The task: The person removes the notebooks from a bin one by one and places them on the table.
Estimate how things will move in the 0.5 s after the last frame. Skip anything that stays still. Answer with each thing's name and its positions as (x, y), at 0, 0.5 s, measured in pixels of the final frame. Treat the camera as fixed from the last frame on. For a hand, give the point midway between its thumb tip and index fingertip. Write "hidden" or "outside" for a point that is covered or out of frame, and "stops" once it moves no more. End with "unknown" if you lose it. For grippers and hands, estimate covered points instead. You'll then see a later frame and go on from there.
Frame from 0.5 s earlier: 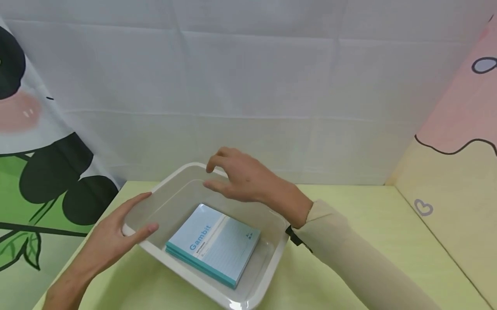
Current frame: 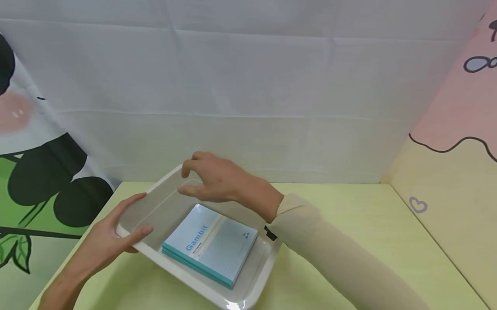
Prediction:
right hand: (178, 185) (171, 196)

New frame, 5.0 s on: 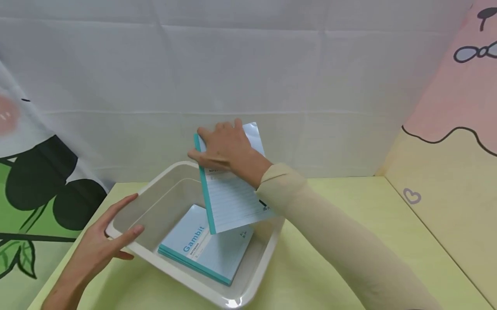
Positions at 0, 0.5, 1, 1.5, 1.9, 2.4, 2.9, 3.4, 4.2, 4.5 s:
light blue Gambit notebook: (234, 178) (260, 173) (299, 180) (324, 189) (335, 198) (346, 207) (356, 215) (358, 220) stops
right hand: (190, 141) (215, 137) (258, 143) (285, 152) (298, 164) (309, 176) (318, 185) (316, 187) (283, 162) (260, 155)

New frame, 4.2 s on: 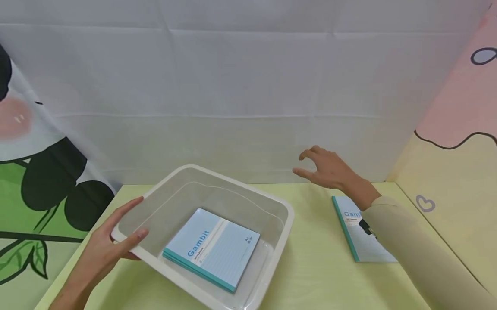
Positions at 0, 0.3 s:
right hand: (291, 167) (267, 160)

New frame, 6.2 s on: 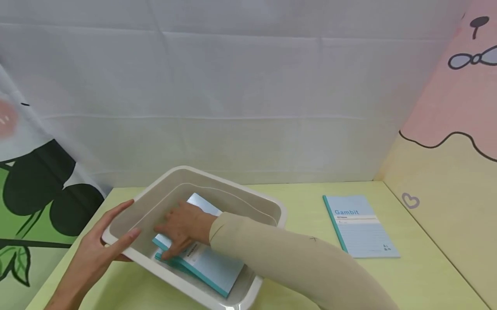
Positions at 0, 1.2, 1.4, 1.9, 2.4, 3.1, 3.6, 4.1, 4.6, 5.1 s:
light blue Gambit notebook: (203, 243) (198, 218) (200, 210) (204, 194) (231, 180) (298, 191) (343, 217) (368, 243) (383, 266) (387, 278)
right hand: (154, 244) (150, 198) (152, 185) (152, 165) (183, 149) (256, 154) (302, 176) (323, 201) (335, 223) (337, 237)

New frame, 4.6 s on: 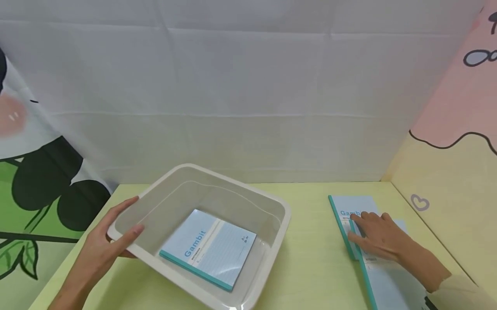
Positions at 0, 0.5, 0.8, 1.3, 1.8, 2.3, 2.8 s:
light blue Gambit notebook: (391, 270) (394, 283) (394, 283) (384, 281) stops
right hand: (340, 225) (342, 238) (340, 240) (331, 230) (307, 203) (280, 185) (255, 176)

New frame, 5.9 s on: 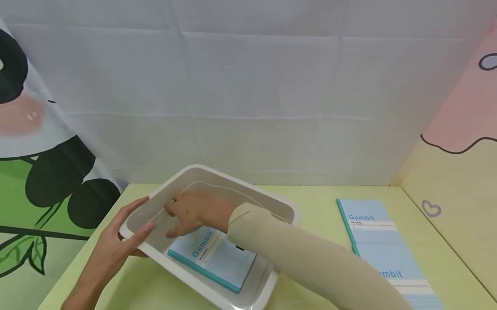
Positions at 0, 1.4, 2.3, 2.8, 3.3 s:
light blue Gambit notebook: (216, 249) (220, 252) (215, 241) (217, 232) (220, 217)
right hand: (165, 224) (176, 251) (167, 233) (168, 210) (174, 185)

